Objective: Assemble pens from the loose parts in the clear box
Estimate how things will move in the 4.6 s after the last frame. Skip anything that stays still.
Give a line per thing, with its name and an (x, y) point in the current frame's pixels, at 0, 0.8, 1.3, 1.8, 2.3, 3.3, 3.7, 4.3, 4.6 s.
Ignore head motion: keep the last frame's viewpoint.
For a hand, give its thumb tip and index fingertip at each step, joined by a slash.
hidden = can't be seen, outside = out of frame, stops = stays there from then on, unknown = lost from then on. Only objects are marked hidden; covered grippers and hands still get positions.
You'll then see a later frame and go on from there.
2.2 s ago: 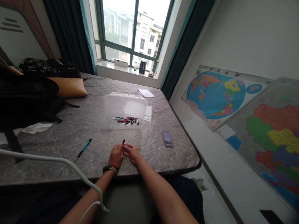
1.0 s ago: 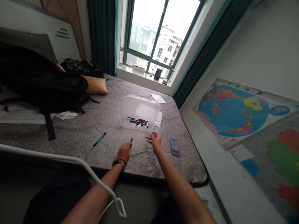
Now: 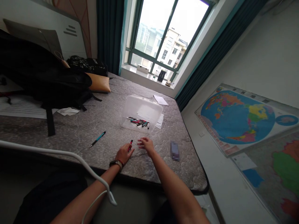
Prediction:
red pen barrel: (131, 144) (136, 147) (142, 121) (142, 121) (142, 121) hidden hidden hidden hidden
teal pen barrel: (99, 138) (99, 138) (99, 138) (99, 138) (99, 138) (135, 155) (135, 154) stops
left hand: (133, 149)/(132, 149) (133, 152)/(136, 150) (132, 151)/(134, 149) (132, 150)/(133, 149) (115, 144)/(115, 139) (136, 157)/(136, 154) (136, 156)/(135, 154) (136, 156)/(135, 153) (135, 155)/(134, 156)
right hand: (141, 140)/(141, 140) (140, 147)/(141, 149) (142, 148)/(141, 146) (147, 151)/(145, 148) (146, 154)/(144, 153) (141, 148)/(139, 155) (142, 147)/(140, 155) stops

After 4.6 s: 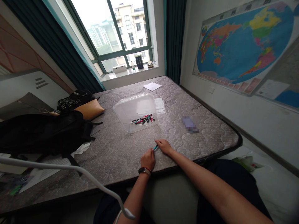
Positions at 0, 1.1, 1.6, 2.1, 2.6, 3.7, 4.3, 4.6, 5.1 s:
teal pen barrel: (155, 148) (154, 147) (152, 146) (157, 147) (149, 145) (152, 149) stops
left hand: (153, 151)/(154, 153) (152, 150)/(151, 149) (152, 152)/(152, 148) (158, 155)/(159, 152) (155, 152)/(156, 147) (154, 150)/(153, 149) stops
right hand: (156, 140)/(159, 147) (152, 130)/(155, 137) (153, 144)/(156, 148) (154, 139)/(157, 144) (153, 144)/(154, 147) (155, 144)/(158, 148) (153, 142)/(157, 147) (155, 142)/(159, 146) (154, 135)/(155, 140)

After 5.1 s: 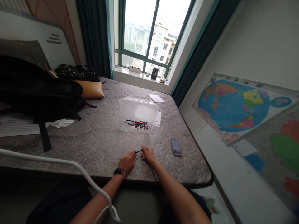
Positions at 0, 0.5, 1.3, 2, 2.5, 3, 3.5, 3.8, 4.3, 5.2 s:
black pen grip tip: (137, 152) (140, 152) (139, 153) (141, 152) (146, 148) (146, 146) (149, 146) (142, 149) hidden hidden
right hand: (144, 142)/(142, 147) (141, 149)/(141, 155) (139, 150)/(141, 155) (141, 150)/(142, 154) (146, 148)/(146, 149) (146, 148)/(147, 148) (147, 147)/(149, 148) (140, 148)/(143, 148) (142, 151)/(142, 156) (144, 152)/(145, 156)

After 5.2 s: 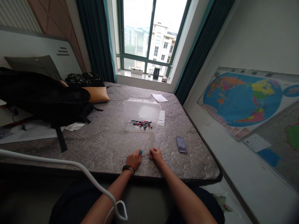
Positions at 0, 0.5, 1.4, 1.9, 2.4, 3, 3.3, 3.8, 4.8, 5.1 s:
left hand: (142, 153)/(141, 154) (137, 150)/(136, 150) (143, 153)/(142, 154) (142, 154)/(141, 155) (143, 155)/(142, 154) (144, 154)/(141, 146) (143, 154)/(144, 153) (138, 154)/(143, 150) (136, 151)/(138, 147) (140, 153)/(142, 150)
right hand: (150, 150)/(150, 154) (151, 148)/(152, 145) (149, 150)/(152, 149) (147, 150)/(148, 149) (146, 152)/(146, 153) (149, 149)/(149, 151) (146, 150)/(146, 152) (145, 151)/(145, 153) stops

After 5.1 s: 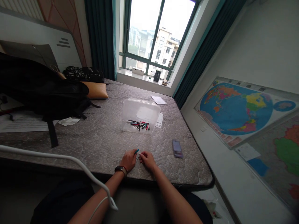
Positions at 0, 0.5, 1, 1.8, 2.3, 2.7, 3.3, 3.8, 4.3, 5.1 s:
teal pen barrel: (137, 151) (139, 154) (138, 150) (136, 148) (137, 152) (136, 123) (136, 123) (136, 123) (140, 122) (134, 135)
left hand: (136, 154)/(138, 151) (137, 155)/(138, 155) (136, 152)/(136, 153) (136, 151)/(136, 151) (136, 155)/(137, 151) (133, 153)/(134, 149) (135, 154)/(136, 154) (138, 142)/(139, 141) (145, 127)/(143, 127) (136, 136)/(134, 137)
right hand: (140, 154)/(140, 156) (138, 154)/(139, 157) (141, 144)/(139, 149) (149, 143)/(149, 146) (138, 150)/(140, 152) (149, 138)/(148, 140) (147, 152)/(148, 147) stops

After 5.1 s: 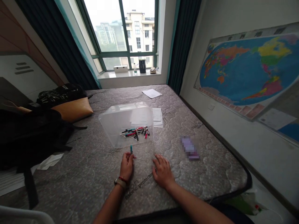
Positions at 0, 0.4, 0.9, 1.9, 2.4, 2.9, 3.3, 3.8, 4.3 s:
teal pen barrel: (131, 151) (126, 162) (125, 172) (127, 167) (127, 169) (129, 167) stops
left hand: (132, 154)/(132, 154) (125, 166)/(124, 166) (119, 177)/(123, 173) (122, 169)/(127, 167) (124, 171)/(129, 169) (127, 169)/(132, 165) stops
right hand: (155, 168)/(152, 160) (154, 168)/(152, 161) (152, 165)/(150, 161) (136, 140)/(136, 139) (139, 129)/(139, 129) (140, 129)/(140, 129) (144, 129)/(143, 129) (123, 137)/(124, 137) (123, 137)/(124, 137)

